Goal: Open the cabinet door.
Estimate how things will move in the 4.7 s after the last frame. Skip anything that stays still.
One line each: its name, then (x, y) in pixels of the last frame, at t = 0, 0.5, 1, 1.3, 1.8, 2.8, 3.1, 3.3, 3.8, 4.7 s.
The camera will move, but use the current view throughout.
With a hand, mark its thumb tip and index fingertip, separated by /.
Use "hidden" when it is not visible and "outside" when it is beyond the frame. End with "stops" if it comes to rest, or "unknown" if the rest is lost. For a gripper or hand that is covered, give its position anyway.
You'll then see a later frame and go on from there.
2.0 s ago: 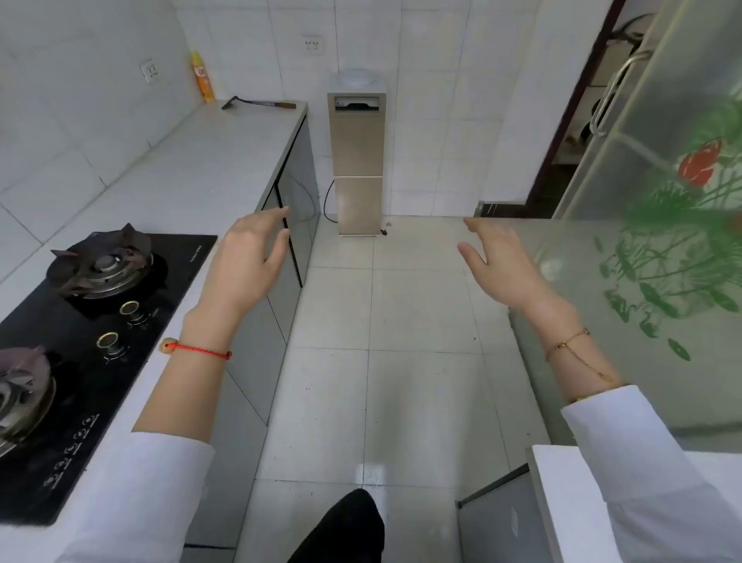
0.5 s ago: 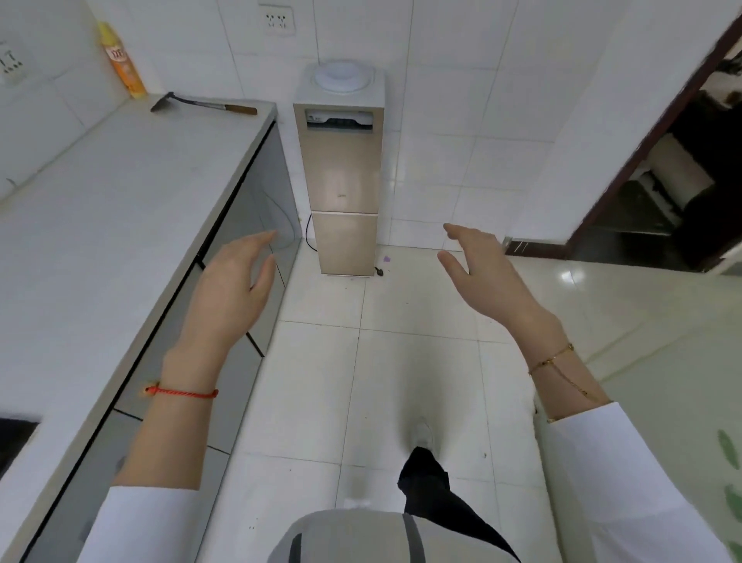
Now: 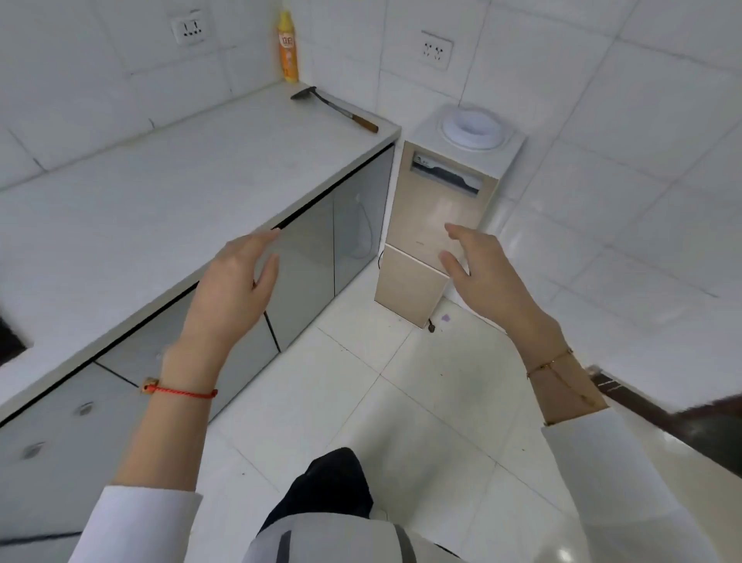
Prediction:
grey cabinet door with black trim and square sticker: (235, 354) (235, 354) (235, 354) (235, 354) (235, 354) (235, 354) (235, 354) (235, 354) (194, 345) (212, 363)
left hand: (272, 259)/(274, 234) (217, 226)/(209, 209) (189, 197)/(179, 184) (193, 206)/(180, 192) (217, 221)/(203, 213) (245, 301)/(234, 293) (239, 281)/(231, 273) (231, 268)/(225, 262) (228, 268)/(229, 263) (284, 312)/(262, 312)
right hand: (444, 252)/(449, 226) (345, 182)/(340, 163) (286, 148)/(278, 134) (272, 151)/(261, 139) (279, 164)/(266, 155) (272, 264)/(262, 253) (266, 262)/(256, 251) (260, 259)/(250, 247) (259, 260)/(248, 247) (282, 299)/(270, 291)

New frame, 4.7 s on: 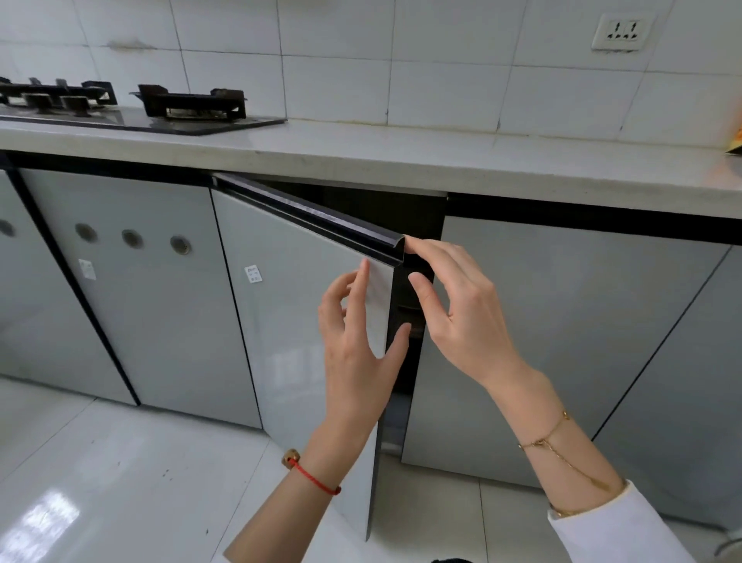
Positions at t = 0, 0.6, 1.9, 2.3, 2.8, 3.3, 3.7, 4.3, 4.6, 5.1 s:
grey cabinet door with black trim and square sticker: (304, 354) (258, 376) (154, 382) (152, 386) (145, 403) (195, 341) stops
grey cabinet door with black trim and torn sticker: (539, 348) (539, 348) (539, 348) (539, 348) (539, 348) (539, 348) (539, 348) (534, 341) (536, 357) (550, 435)
left hand: (405, 324)/(364, 265) (263, 373)/(221, 322) outside outside outside (214, 294)/(202, 255) (378, 264)/(370, 228) (452, 247)/(441, 228) (454, 264)/(447, 241) (503, 339)/(514, 312)
right hand: (414, 270)/(408, 238) (277, 313)/(257, 272) outside outside outside (266, 268)/(261, 221) (427, 248)/(431, 209) (458, 239)/(465, 201) (467, 250)/(472, 209) (540, 314)/(551, 261)

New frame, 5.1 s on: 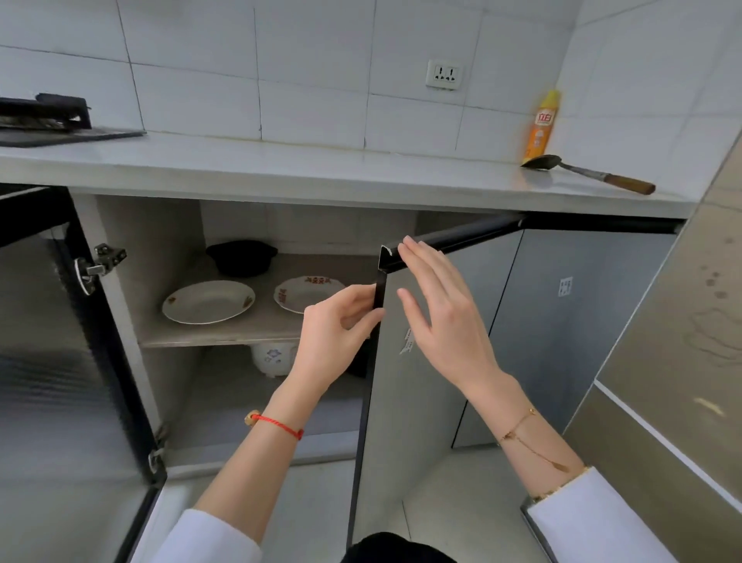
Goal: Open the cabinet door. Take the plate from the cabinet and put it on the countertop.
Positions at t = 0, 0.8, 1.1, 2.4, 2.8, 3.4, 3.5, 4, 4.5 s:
grey cabinet door with black trim and torn sticker: (429, 383) (554, 421) (575, 420) (551, 396) stops
round white plate with orange fruit print: (209, 302) (209, 302) (209, 302) (209, 302) (209, 302) (209, 302) (210, 296) (211, 300) (214, 324)
left hand: (384, 313)/(388, 289) (658, 415)/(649, 354) (725, 429)/(723, 354) (370, 304)/(362, 258) (191, 306)/(172, 279) (174, 308)/(167, 303) (177, 307)/(169, 305) (178, 320)/(174, 307) (178, 352)/(167, 326)
right hand: (405, 287)/(407, 245) (680, 353)/(692, 308) outside (468, 285)/(466, 252) (306, 288)/(304, 268) (252, 287)/(250, 281) (251, 288)/(250, 283) (251, 304)/(239, 298) (258, 325)/(260, 311)

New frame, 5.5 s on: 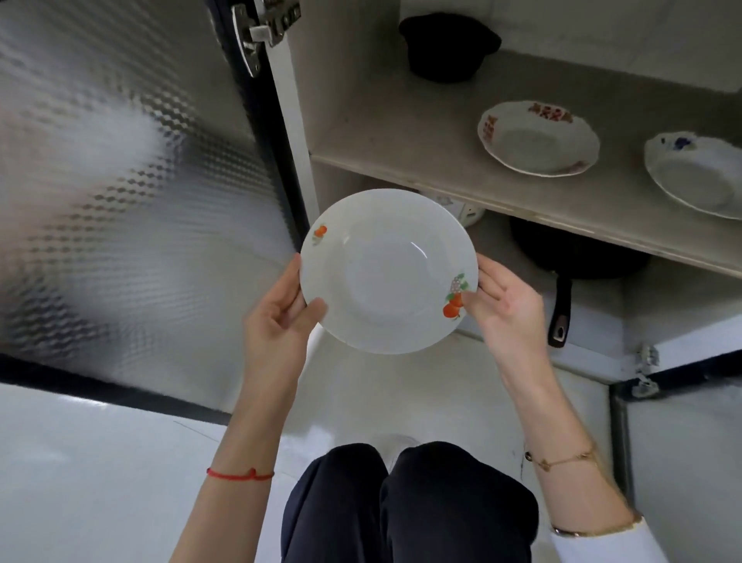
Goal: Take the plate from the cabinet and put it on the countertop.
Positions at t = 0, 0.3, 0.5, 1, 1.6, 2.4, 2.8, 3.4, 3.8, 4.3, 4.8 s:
round white plate with orange fruit print: (388, 270) (389, 219) (406, 124) hidden hidden outside outside outside outside stops
left hand: (325, 307)/(303, 257) (296, 269)/(265, 200) (234, 195)/(180, 92) unknown
right hand: (454, 296)/(462, 257) (486, 261)/(489, 197) (582, 194)/(566, 96) unknown

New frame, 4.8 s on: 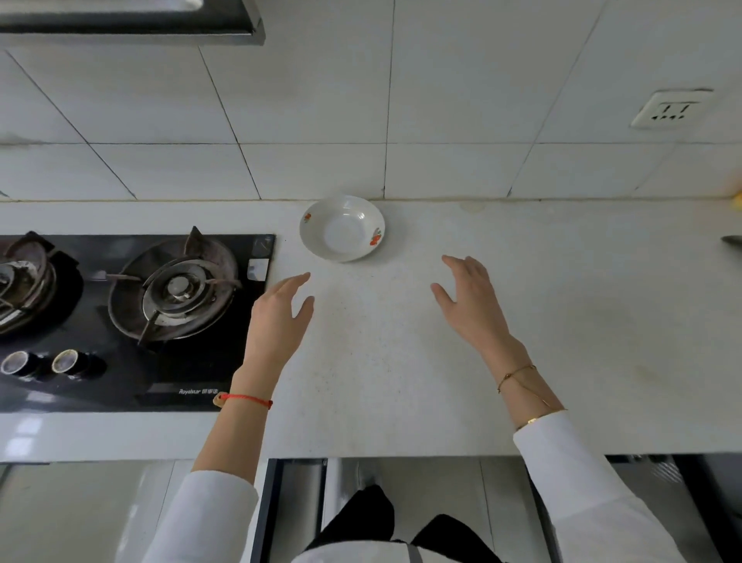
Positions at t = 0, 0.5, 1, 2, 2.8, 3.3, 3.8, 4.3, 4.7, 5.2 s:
scalloped white plate with red pattern: (444, 410) (444, 410) (444, 410) (444, 410) (444, 410) (433, 382) (434, 383) (438, 419) (437, 451) (432, 455)
left hand: (312, 299)/(306, 273) (357, 440)/(350, 408) outside (416, 524)/(408, 501) (401, 428)/(393, 411) (407, 387)/(393, 372) (411, 391)/(410, 377) (415, 430)/(407, 410) (411, 467)/(402, 445) (407, 472)/(396, 450)
right hand: (436, 283)/(448, 258) (524, 421)/(526, 379) outside/(619, 538) (521, 508)/(517, 482) (469, 417)/(474, 401) (458, 380)/(464, 370) (461, 384)/(455, 374) (464, 418)/(459, 407) (464, 444)/(463, 428) (460, 448)/(458, 431)

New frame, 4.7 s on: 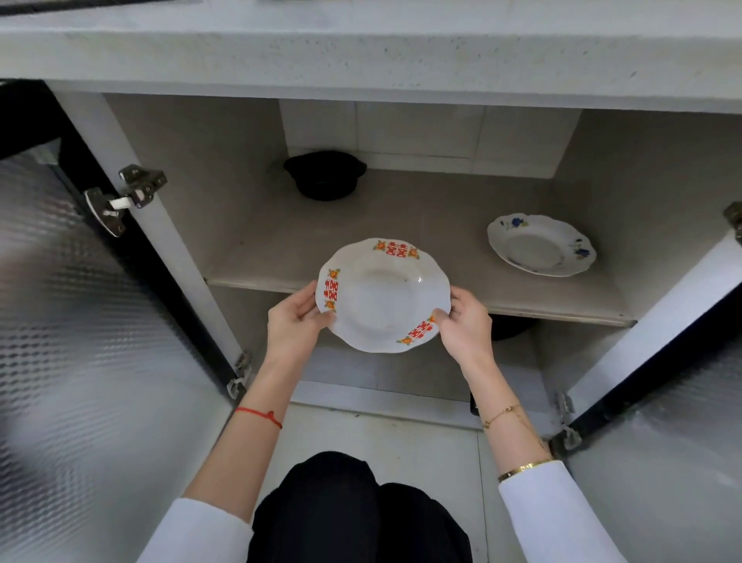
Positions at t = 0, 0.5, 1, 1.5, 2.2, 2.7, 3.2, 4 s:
scalloped white plate with red pattern: (383, 295) (372, 298) (344, 282) hidden outside outside outside outside
left hand: (333, 320)/(325, 283) (324, 326)/(313, 290) (259, 336)/(257, 259) unknown
right hand: (437, 313)/(439, 288) (428, 317)/(428, 291) (441, 334)/(435, 318) outside outside outside outside outside

